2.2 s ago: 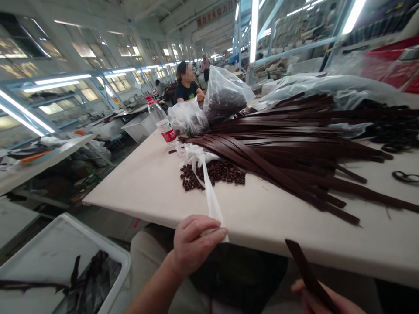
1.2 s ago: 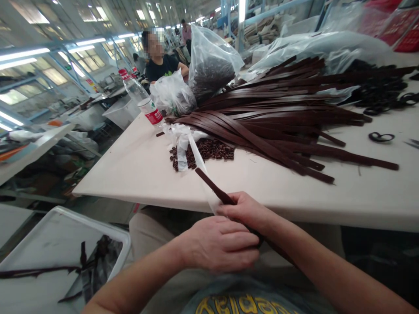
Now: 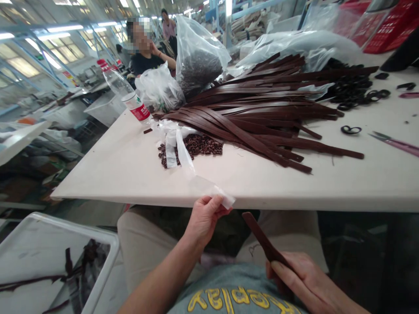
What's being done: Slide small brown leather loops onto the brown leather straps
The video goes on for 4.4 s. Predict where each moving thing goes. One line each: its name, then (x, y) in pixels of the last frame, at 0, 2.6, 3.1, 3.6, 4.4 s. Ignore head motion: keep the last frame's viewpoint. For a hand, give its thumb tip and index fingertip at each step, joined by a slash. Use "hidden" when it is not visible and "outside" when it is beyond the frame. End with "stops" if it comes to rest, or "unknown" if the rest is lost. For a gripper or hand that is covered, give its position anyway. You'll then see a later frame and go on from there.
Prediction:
brown leather strap: (283, 266) (224, 205) (221, 218) (225, 228) (237, 228)
translucent plastic sleeve: (200, 181) (217, 191) (221, 218) (232, 233) (258, 236)
left hand: (223, 196)/(222, 201) (239, 221)/(243, 211) (234, 226)/(233, 205) (223, 224)/(228, 210) (184, 202)/(189, 203)

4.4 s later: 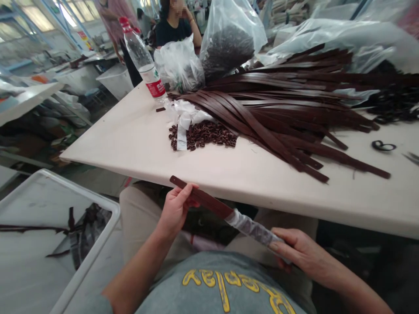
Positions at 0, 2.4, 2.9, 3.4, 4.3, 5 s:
brown leather strap: (239, 221) (225, 223) (242, 223) (263, 225) (282, 225) (277, 235)
translucent plastic sleeve: (257, 232) hidden hidden hidden (320, 241) (314, 257)
small brown leather loop: hidden hidden hidden (198, 146) (231, 196) (226, 201)
left hand: (191, 185)/(195, 187) (228, 229)/(226, 224) (192, 150)/(195, 149) (198, 149)/(201, 144) (232, 204)/(232, 192) (228, 205)/(229, 200)

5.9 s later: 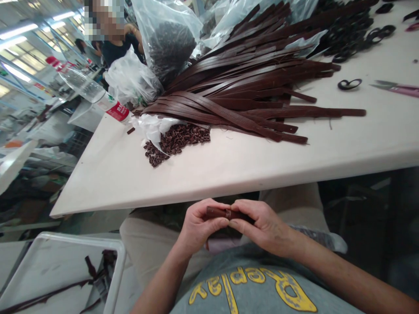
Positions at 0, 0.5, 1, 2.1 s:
brown leather strap: (272, 227) (273, 230) (268, 229) (262, 231)
translucent plastic sleeve: (321, 238) (326, 245) hidden (323, 246)
small brown leather loop: (228, 214) (227, 215) (225, 215) (236, 224)
left hand: (230, 223)/(228, 210) (229, 223)/(227, 211) (227, 222)/(226, 211) (235, 229)/(232, 219)
right hand: (230, 220)/(233, 224) (235, 223)/(240, 228) (240, 231)/(239, 225) (236, 227)/(243, 235)

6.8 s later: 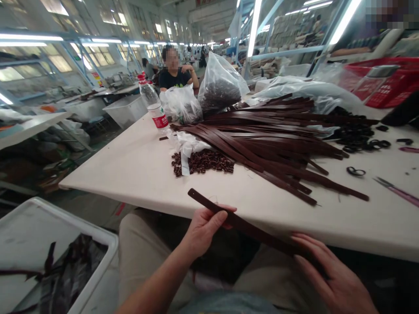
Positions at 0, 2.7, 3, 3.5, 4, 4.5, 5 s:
brown leather strap: (268, 240) (241, 311) outside (244, 308) (244, 310) (241, 305) (241, 306)
pink thread snips: (397, 191) hidden (301, 244) (250, 251) (243, 243) (246, 253) (265, 245)
left hand: (226, 211)/(233, 210) (220, 216)/(218, 208) (229, 224)/(225, 213) (238, 234)/(232, 218) (240, 237)/(233, 217) (240, 236)/(233, 217) (229, 220)/(224, 204)

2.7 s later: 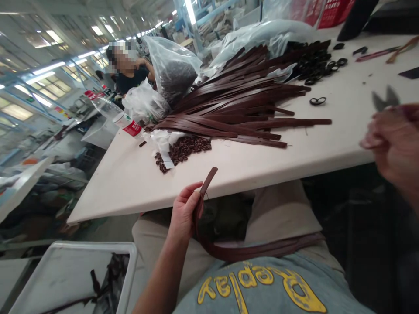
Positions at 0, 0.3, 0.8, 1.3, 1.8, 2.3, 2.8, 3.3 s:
brown leather strap: (236, 254) (239, 254) (235, 251) (236, 252) (234, 250) (233, 250) (227, 236) (175, 209)
pink thread snips: hidden (271, 184) (238, 207) (232, 204) (235, 211) (249, 198) (305, 191) (268, 216)
left hand: (200, 190)/(201, 184) (208, 193)/(207, 186) (217, 198)/(214, 187) (220, 199)/(215, 187) (220, 199)/(216, 187) (206, 190)/(204, 179) (186, 177)/(183, 166) (110, 177)/(134, 164)

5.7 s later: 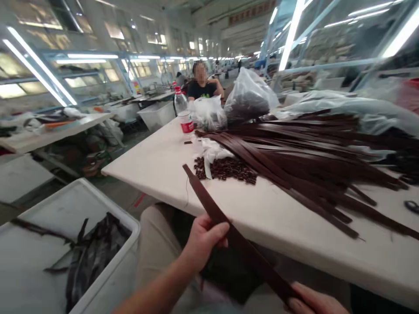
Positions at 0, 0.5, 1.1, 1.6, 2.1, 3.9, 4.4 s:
brown leather strap: (249, 253) (266, 276) (287, 304) (303, 308) outside hidden hidden
left hand: (227, 226)/(229, 225) (203, 206)/(204, 206) (237, 236)/(237, 238) (243, 261)/(236, 269) (240, 226)/(243, 226) (241, 226)/(238, 228) (222, 180)/(224, 182)

